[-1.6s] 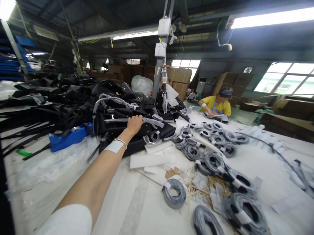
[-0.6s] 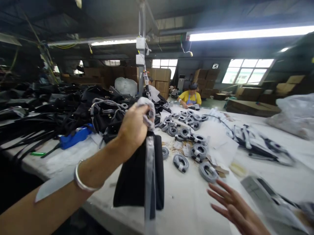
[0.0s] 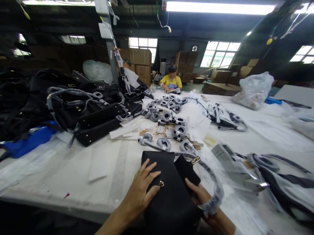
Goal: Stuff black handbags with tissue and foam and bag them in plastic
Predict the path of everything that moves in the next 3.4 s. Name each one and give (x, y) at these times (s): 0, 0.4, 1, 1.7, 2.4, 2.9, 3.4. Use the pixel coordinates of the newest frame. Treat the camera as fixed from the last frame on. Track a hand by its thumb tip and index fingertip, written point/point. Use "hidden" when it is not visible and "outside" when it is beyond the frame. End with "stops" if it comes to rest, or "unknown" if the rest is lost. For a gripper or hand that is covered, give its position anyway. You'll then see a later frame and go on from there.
black handbag with wrapped handle: (169, 189) (170, 182) (168, 177) (171, 184) (165, 182) (164, 178) (164, 173)
left hand: (155, 185)/(159, 172) (155, 214)/(163, 199) (146, 193)/(158, 182) (151, 209)/(160, 183) (144, 200)/(156, 184) (150, 192)/(161, 180) (155, 186)/(156, 166)
right hand: (185, 178)/(178, 173) (177, 151)/(179, 154) (168, 208)/(163, 182) (168, 182)/(168, 190) (184, 212)/(166, 184) (172, 203)/(164, 180) (159, 200)/(153, 174)

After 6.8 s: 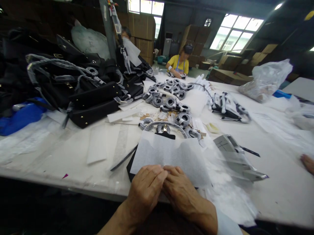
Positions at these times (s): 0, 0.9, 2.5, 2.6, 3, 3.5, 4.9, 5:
white tissue sheet: (169, 157) (167, 156) (165, 162) (166, 163) (166, 164) stops
left hand: (160, 179)/(167, 175) (164, 173)/(165, 170) (161, 167)/(167, 166) (160, 171)/(166, 167) (160, 158)/(162, 160) (160, 152)/(159, 147) (156, 147)/(155, 150) (156, 146)/(155, 150)
right hand: (161, 188)/(155, 181) (170, 173)/(164, 167) (167, 160)/(168, 166) (165, 148)/(167, 153) (167, 152)/(167, 155) (165, 154)/(166, 152) (165, 149)/(169, 153) (165, 152)/(168, 153)

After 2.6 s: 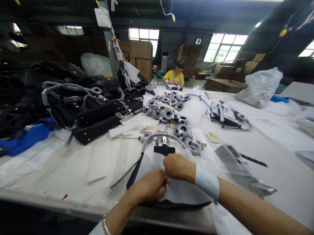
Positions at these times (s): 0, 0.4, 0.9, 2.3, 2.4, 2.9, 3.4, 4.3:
left hand: (162, 187)/(167, 182) (161, 173)/(164, 175) (161, 166)/(160, 161) (157, 160)/(156, 164) (156, 160)/(155, 164) (156, 160)/(155, 155) (161, 162)/(158, 166) (161, 162)/(157, 166)
right hand: (166, 161)/(167, 166) (168, 166)/(168, 169) (166, 167)/(167, 165) (166, 162)/(170, 166) (166, 166)/(169, 167) (164, 170)/(170, 167) (165, 162)/(170, 166) (167, 162)/(171, 167)

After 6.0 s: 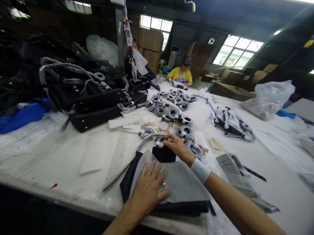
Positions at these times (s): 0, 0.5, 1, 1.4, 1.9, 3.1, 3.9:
white tissue sheet: (169, 181) (166, 186) (166, 187) (164, 189) (162, 190) (164, 185) (162, 182)
left hand: (168, 194)/(168, 171) (163, 180)/(159, 172) (162, 184)/(155, 171) (163, 180)/(152, 161) (147, 172)/(152, 161) (164, 211)/(167, 198) (159, 211)/(165, 195)
right hand: (163, 143)/(165, 140) (173, 173)/(170, 171) (169, 184)/(163, 180) (174, 180)/(169, 177) (169, 196)/(165, 191) (166, 191)/(161, 191) (163, 187)/(162, 184)

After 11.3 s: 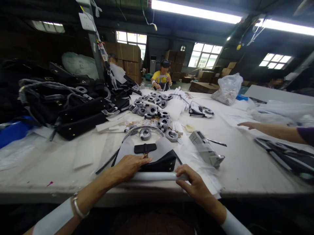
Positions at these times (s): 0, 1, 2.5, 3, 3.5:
left hand: (138, 163)/(152, 159) (140, 170)/(147, 159) (146, 175)/(152, 166) (149, 177)/(155, 167) (150, 181)/(157, 171)
right hand: (179, 180)/(179, 177) (156, 165)/(148, 158) (160, 169)/(153, 162) (173, 158)/(170, 158) (168, 155)/(169, 157)

